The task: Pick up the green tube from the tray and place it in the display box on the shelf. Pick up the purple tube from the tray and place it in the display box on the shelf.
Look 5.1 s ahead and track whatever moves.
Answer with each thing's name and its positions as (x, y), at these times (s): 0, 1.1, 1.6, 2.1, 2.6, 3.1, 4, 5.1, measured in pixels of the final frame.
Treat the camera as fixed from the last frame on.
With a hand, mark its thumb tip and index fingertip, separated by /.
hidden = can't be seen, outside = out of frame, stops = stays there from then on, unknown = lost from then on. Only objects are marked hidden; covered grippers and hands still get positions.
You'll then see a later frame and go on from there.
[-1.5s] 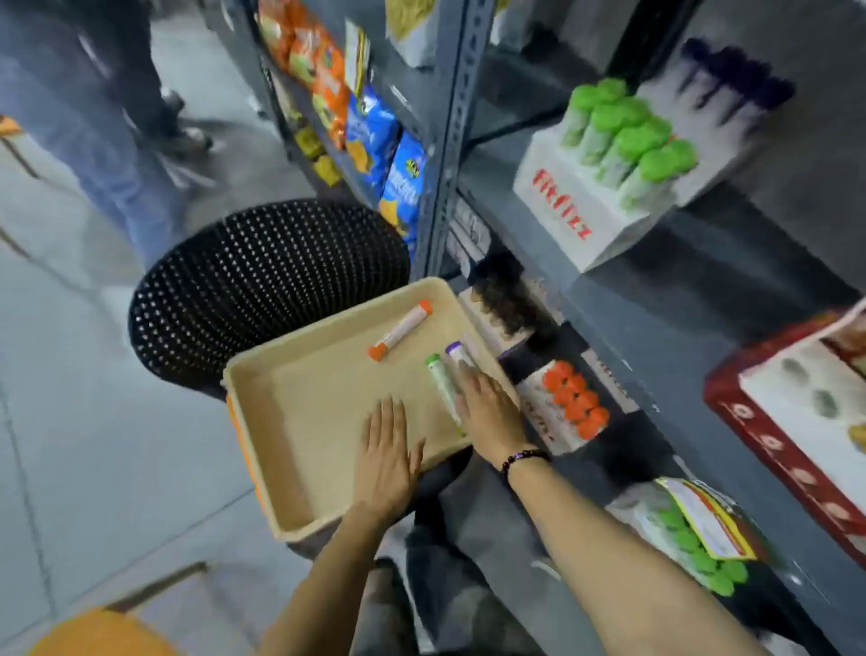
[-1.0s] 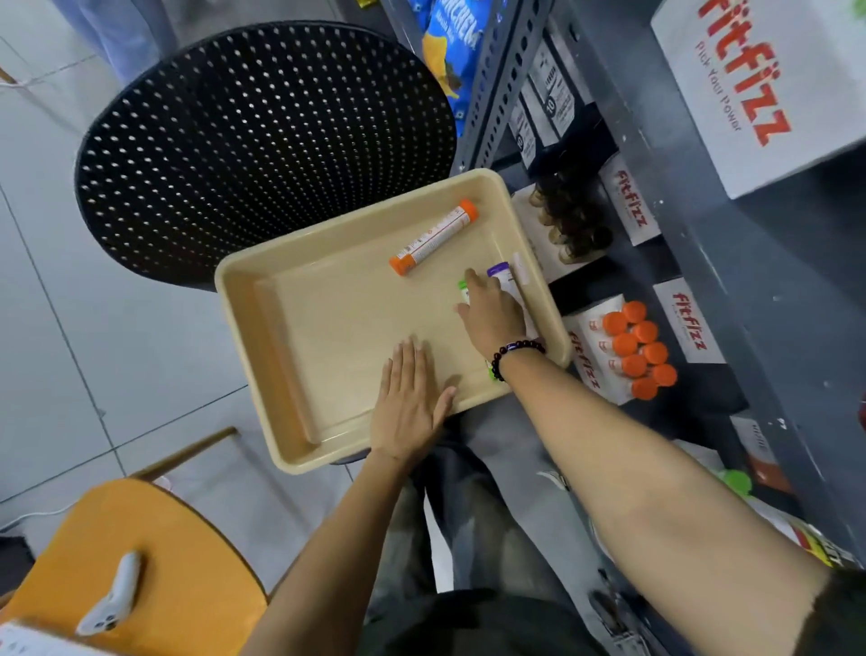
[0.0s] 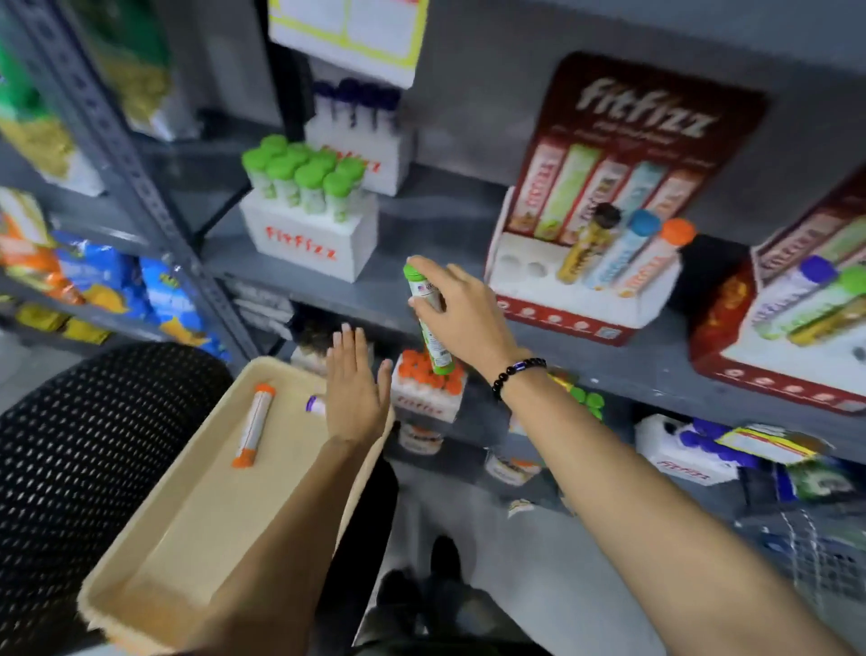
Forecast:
green-capped tube: (429, 319) (559, 222) (561, 229) (554, 237) (551, 246) stops
purple-capped tube: (325, 406) (325, 406) (325, 406) (325, 406) (325, 406) (325, 406) (332, 418) (543, 221)
left hand: (384, 361)/(356, 336) (467, 316)/(446, 285) (469, 316)/(446, 284) (469, 315)/(447, 284) (422, 350)/(394, 321) (352, 472)/(319, 464) (354, 479)/(322, 480) (454, 305)/(427, 275)
right hand: (417, 297)/(411, 258) (578, 217)/(557, 184) (583, 221)/(565, 184) (572, 235)/(552, 201) (484, 220)/(471, 174) (334, 401)/(315, 385) (309, 398)/(305, 400) (538, 191)/(548, 150)

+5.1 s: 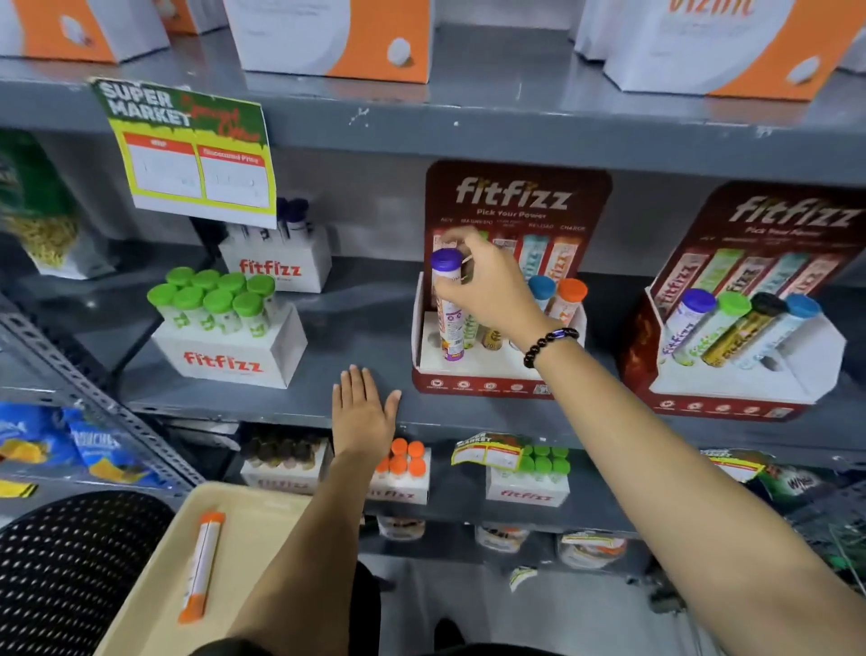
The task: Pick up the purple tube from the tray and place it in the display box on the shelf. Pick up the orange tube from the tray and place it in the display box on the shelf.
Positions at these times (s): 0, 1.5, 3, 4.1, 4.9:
orange-capped tube: (202, 565) (202, 565) (202, 565) (200, 569) (457, 413)
left hand: (393, 391)/(361, 366) (395, 390)/(364, 364) (265, 646)/(222, 655) (272, 640)/outside (434, 511)/(395, 494)
right hand: (437, 280)/(439, 242) (456, 286)/(426, 269) (229, 522)/(192, 536) (217, 527)/(204, 530) (469, 389)/(448, 358)

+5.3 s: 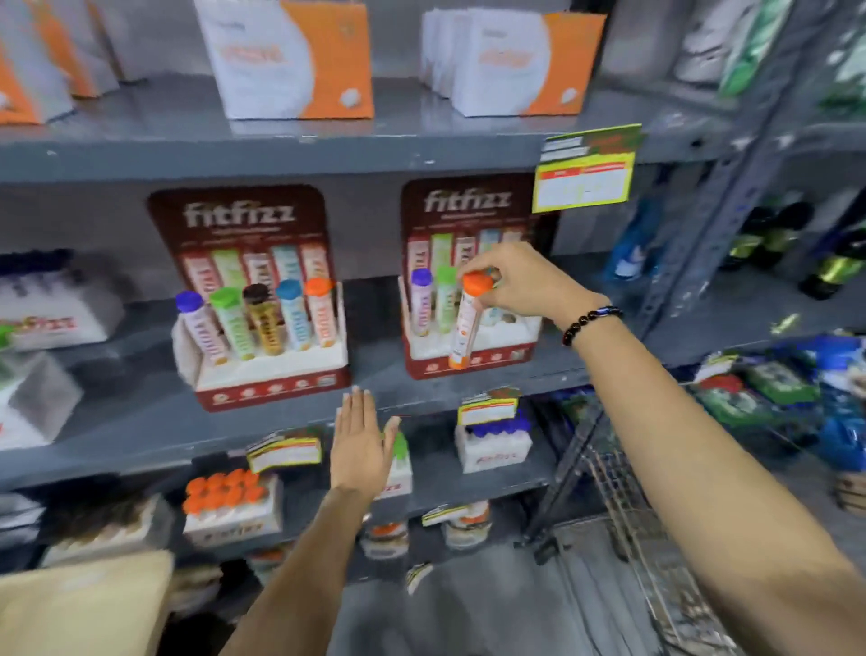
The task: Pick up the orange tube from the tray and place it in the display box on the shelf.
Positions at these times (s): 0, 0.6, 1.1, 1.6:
orange-capped tube: (468, 321) (542, 290) (533, 278) (527, 281)
left hand: (394, 414)/(363, 390) (423, 390)/(386, 373) stops
right hand: (482, 298)/(457, 278) (544, 273)/(542, 269) (532, 256)/(519, 241) (541, 263)/(519, 252)

